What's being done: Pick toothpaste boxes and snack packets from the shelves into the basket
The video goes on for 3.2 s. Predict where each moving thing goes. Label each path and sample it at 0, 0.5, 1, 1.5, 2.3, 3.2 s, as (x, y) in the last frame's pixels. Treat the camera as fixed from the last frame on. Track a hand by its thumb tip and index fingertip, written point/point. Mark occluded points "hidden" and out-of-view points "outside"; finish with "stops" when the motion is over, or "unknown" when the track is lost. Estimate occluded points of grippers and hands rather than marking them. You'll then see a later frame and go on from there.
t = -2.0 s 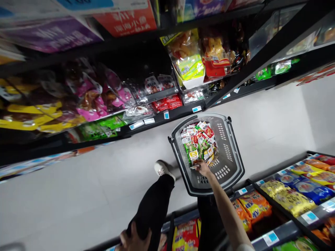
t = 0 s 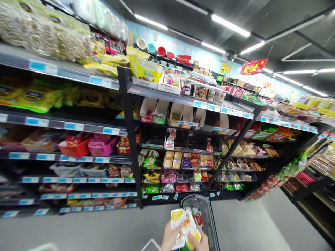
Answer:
white and yellow snack pack: (190, 229) (212, 208) (214, 206) (220, 210) (208, 219) (216, 225)
white and yellow snack pack: (177, 224) (165, 246) (165, 245) (168, 246) (167, 244) (164, 250)
left hand: (185, 222)/(182, 219) (169, 240)/(170, 238) (169, 236)/(170, 236) (171, 236)/(169, 218) (167, 245)/(170, 238) outside/(168, 242)
right hand: (189, 234)/(189, 230) (209, 216)/(213, 213) (211, 217)/(216, 213) (214, 218)/(219, 221) (210, 237)/(205, 237) (209, 231)/(215, 228)

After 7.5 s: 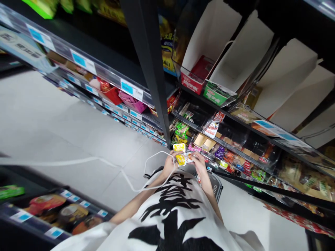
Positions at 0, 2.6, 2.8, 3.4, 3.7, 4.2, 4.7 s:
white and yellow snack pack: (184, 159) (207, 148) hidden hidden hidden hidden hidden
white and yellow snack pack: hidden (183, 163) (186, 164) (189, 164) (187, 162) (189, 162) (217, 152)
right hand: (190, 157)/(192, 155) (204, 150)/(205, 147) (197, 151)/(196, 151) (194, 160)/(192, 156) (194, 162)/(197, 162) (196, 159)/(193, 159) (216, 152)/(215, 150)

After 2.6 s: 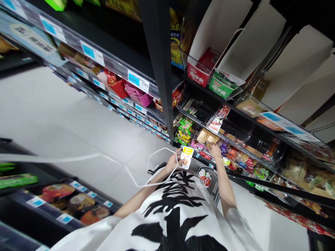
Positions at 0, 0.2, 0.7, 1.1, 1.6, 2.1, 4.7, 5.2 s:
white and yellow snack pack: (186, 158) (189, 159) (192, 158) (191, 156) (192, 156) (220, 148) hidden hidden
left hand: (186, 160)/(184, 150) (187, 162)/(187, 157) (188, 161)/(188, 155) (184, 154)/(191, 160) (188, 162)/(189, 155) (186, 162)/(187, 157) (192, 236)/(188, 237) (182, 227)/(178, 232)
right hand: (207, 146)/(208, 143) (200, 146)/(199, 146) (197, 154)/(196, 150) (197, 156)/(200, 156) (200, 153)/(197, 153) (219, 147)/(218, 145) unknown

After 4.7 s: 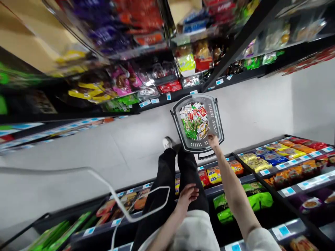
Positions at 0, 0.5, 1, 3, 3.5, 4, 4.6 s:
left hand: (195, 187)/(195, 185) (187, 177)/(189, 180) (184, 175)/(186, 179) unknown

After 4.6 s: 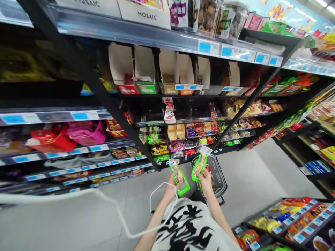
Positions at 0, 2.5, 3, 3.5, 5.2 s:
green snack packet with white top: (201, 164) (173, 177) (184, 175) (180, 176) (178, 180)
right hand: (197, 171)/(197, 169) (174, 186)/(173, 187) (187, 181)/(187, 180) (184, 179)/(184, 179) (177, 180)/(179, 179)

